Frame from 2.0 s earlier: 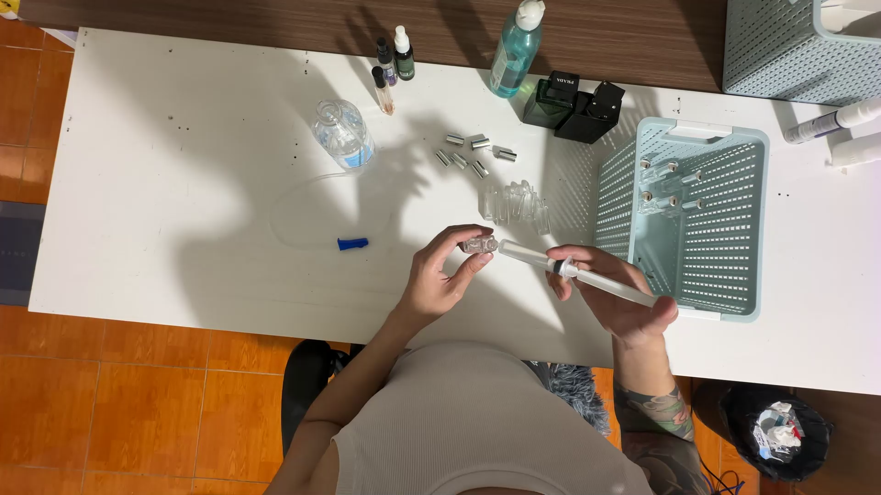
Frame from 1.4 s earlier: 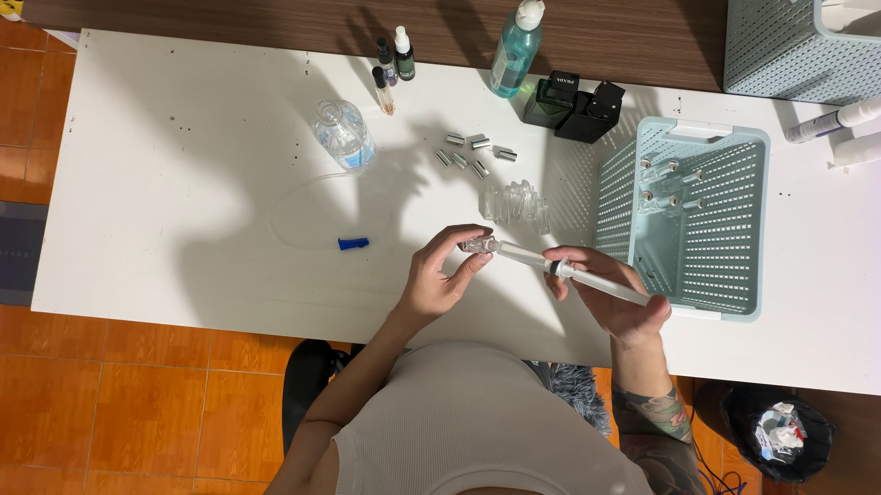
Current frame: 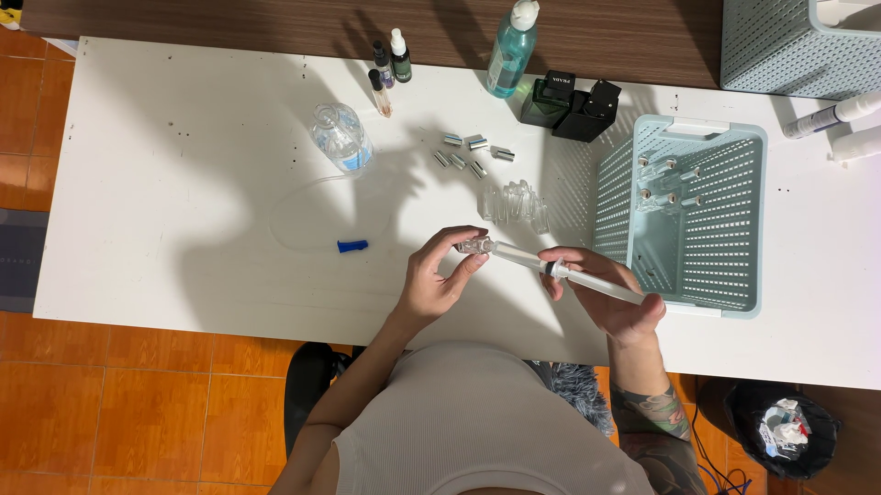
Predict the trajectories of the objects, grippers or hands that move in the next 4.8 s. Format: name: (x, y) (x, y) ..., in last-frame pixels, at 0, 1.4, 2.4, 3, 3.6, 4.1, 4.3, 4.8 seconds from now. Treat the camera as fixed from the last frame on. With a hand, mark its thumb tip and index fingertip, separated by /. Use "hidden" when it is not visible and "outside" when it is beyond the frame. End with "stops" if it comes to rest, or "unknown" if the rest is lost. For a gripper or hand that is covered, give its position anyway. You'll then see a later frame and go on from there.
clear plastic syringe: (556, 269) (556, 270) (557, 269) (573, 242) (567, 237) stops
right hand: (668, 305)/(546, 258) (669, 306)/(546, 257) (680, 305)/(548, 256) (715, 256)/(566, 230) (698, 234)/(558, 220) (693, 233)/(557, 222) (690, 229)/(556, 220) (684, 223)/(556, 218)

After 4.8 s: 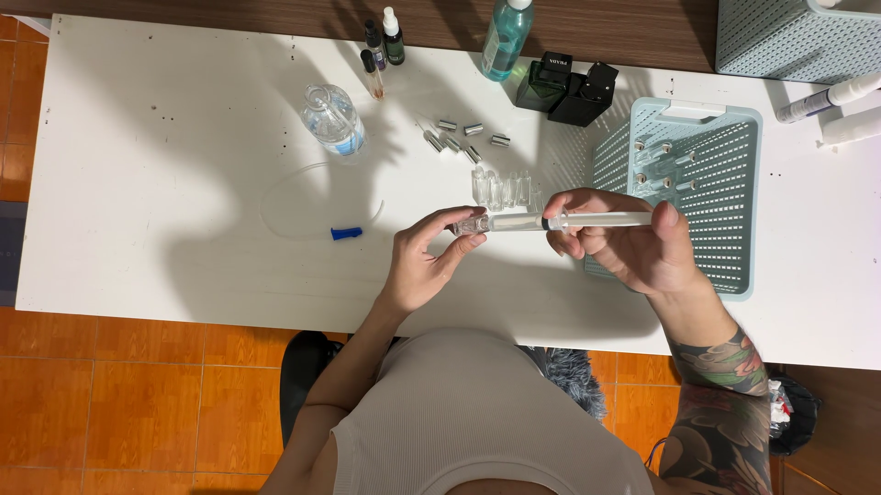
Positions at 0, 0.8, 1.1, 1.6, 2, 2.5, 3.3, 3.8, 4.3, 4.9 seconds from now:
clear plastic syringe: (556, 223) (553, 219) (552, 220) (550, 219) (550, 219) (547, 220) (549, 219) (553, 206) (478, 113) (327, 58)
small clear glass vial: (471, 224) (470, 226) (470, 227) (472, 227) (471, 228) (470, 228) (473, 230) (478, 216) (458, 212) (439, 230)
left hand: (480, 235)/(477, 214) (481, 236)/(478, 214) (482, 237)/(479, 214) (482, 238)/(479, 216) (480, 239)/(478, 216) (482, 240)/(478, 216) (482, 239)/(480, 216) (486, 229)/(484, 203) (466, 224)/(467, 203) (447, 241)/(443, 220)
right hand: (677, 209)/(549, 205) (659, 200)/(548, 203) (652, 203)/(548, 207) (646, 201)/(550, 211) (641, 200)/(551, 210) (637, 199)/(547, 212) (638, 196)/(554, 213) (635, 184)/(552, 194) (525, 69)/(470, 106) (310, 23)/(302, 63)

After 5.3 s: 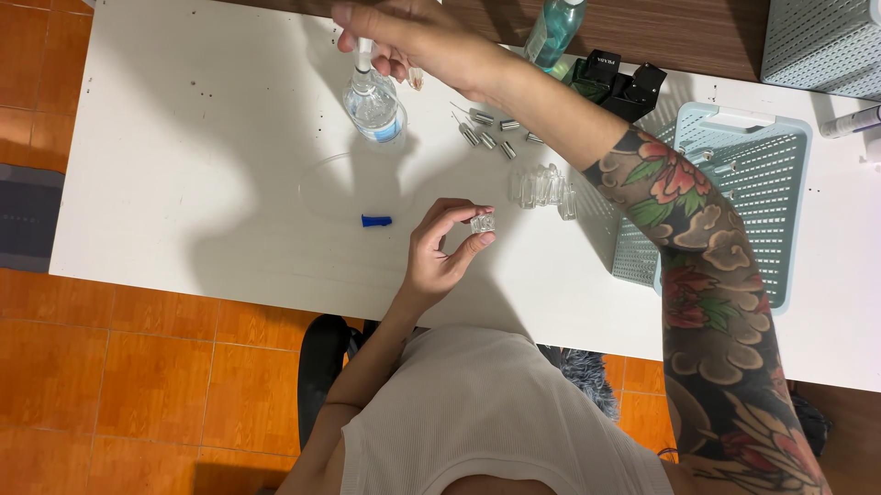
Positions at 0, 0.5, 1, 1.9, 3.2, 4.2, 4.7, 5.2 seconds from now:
clear plastic syringe: (363, 52) (363, 66) (371, 30) (455, 194) stops
silver spray cap: (507, 148) (507, 148) (507, 148) (507, 148) (507, 148) (507, 148) (507, 148) (532, 147)
left hand: (490, 234)/(486, 215) (489, 236)/(486, 216) (489, 236)/(486, 217) (487, 244)/(482, 220) (484, 242)/(476, 220) (476, 236)/(467, 216) (477, 233)/(467, 211) (479, 227)/(473, 206)
right hand: (340, 12)/(344, 54) (338, 41)/(344, 64) outside/(361, 16) (471, 229)/(464, 224) (635, 279)/(655, 251) (574, 224)/(578, 202) (503, 164)/(515, 147) (520, 151)/(532, 142)

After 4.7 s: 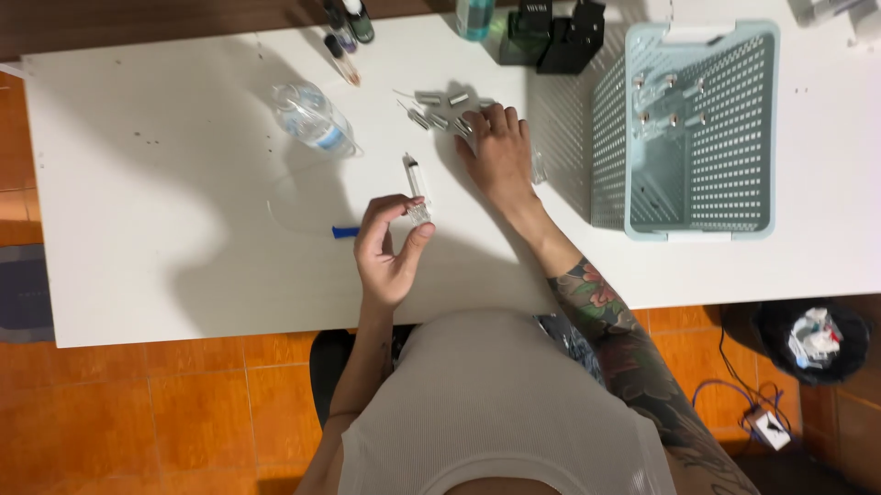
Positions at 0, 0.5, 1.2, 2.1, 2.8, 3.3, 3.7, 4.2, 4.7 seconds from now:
small clear glass vial: (418, 214) (418, 207) (447, 200) (457, 198) (460, 204) (463, 206) (467, 206) stops
silver spray cap: (464, 127) (474, 120) (517, 157) (479, 186) (466, 204) (477, 201) (478, 202) stops
left hand: (430, 224)/(415, 204) (431, 218)/(420, 198) (459, 212)/(449, 187) (466, 208)/(456, 185) (470, 211)/(463, 185) (478, 212)/(472, 186) stops
right hand: (460, 141)/(467, 121) (464, 127)/(473, 114) (524, 159)/(519, 130) (478, 194)/(475, 167) (470, 206)/(451, 192) (466, 214)/(469, 182) (475, 210)/(467, 188) (472, 209)/(462, 185) (461, 206)/(477, 189)

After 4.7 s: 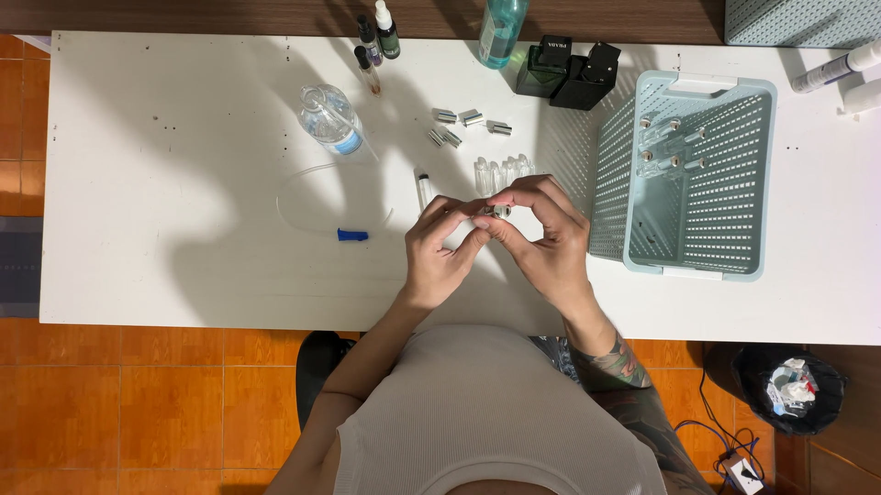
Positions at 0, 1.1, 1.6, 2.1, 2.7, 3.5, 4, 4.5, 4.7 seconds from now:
clear plastic syringe: (425, 193) (425, 193) (425, 193) (425, 193) (425, 193) (425, 193) (434, 191) (530, 213) (524, 224)
small clear glass vial: (489, 212) hidden (660, 199) (653, 197) (645, 196) stops
silver spray cap: (500, 210) (702, 172) (661, 191) (655, 190) (648, 189) stops
clear tube with blue clamp: (352, 235) (352, 235) (352, 235) (352, 235) (352, 235) (352, 235) (377, 222) (335, 188) (352, 188)
right hand: (478, 214)/(495, 200) (690, 180)/(698, 168) (649, 199)/(650, 190) (646, 202)/(651, 176) (548, 318)/(537, 316) (428, 212)/(436, 192) (453, 213)/(444, 186) (524, 217)/(520, 189) (508, 233)/(519, 211)

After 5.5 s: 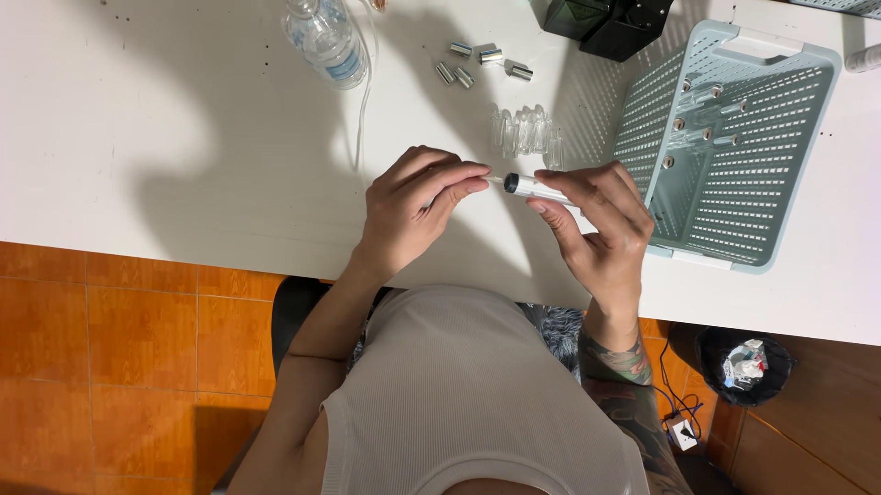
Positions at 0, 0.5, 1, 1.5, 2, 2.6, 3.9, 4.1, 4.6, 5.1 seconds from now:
clear plastic syringe: (542, 191) (545, 189) (547, 190) (546, 195) (544, 197) (552, 191) (565, 184) (554, 188) (544, 187) (542, 186)
clear tube with blue clamp: (363, 110) (365, 101) (366, 106) (373, 97) (379, 100) (428, 169) (441, 164) (434, 170) (434, 161) (429, 159)
left hand: (478, 178)/(487, 167) (484, 174)/(495, 166) (485, 176)/(495, 152) (487, 175)/(499, 169) (489, 180)/(500, 176) (399, 174)/(475, 101) (435, 170)/(455, 146) (449, 174)/(459, 175) (427, 173)/(440, 147) (424, 169)/(430, 132)
right hand: (528, 192)/(536, 173) (538, 191)/(541, 171) (537, 191)/(543, 169) (535, 197)/(540, 175) (535, 199)/(540, 179) (539, 195)/(548, 175) (547, 188)/(559, 171) (536, 193)/(547, 171) (529, 192)/(535, 172) (527, 190)/(532, 171)

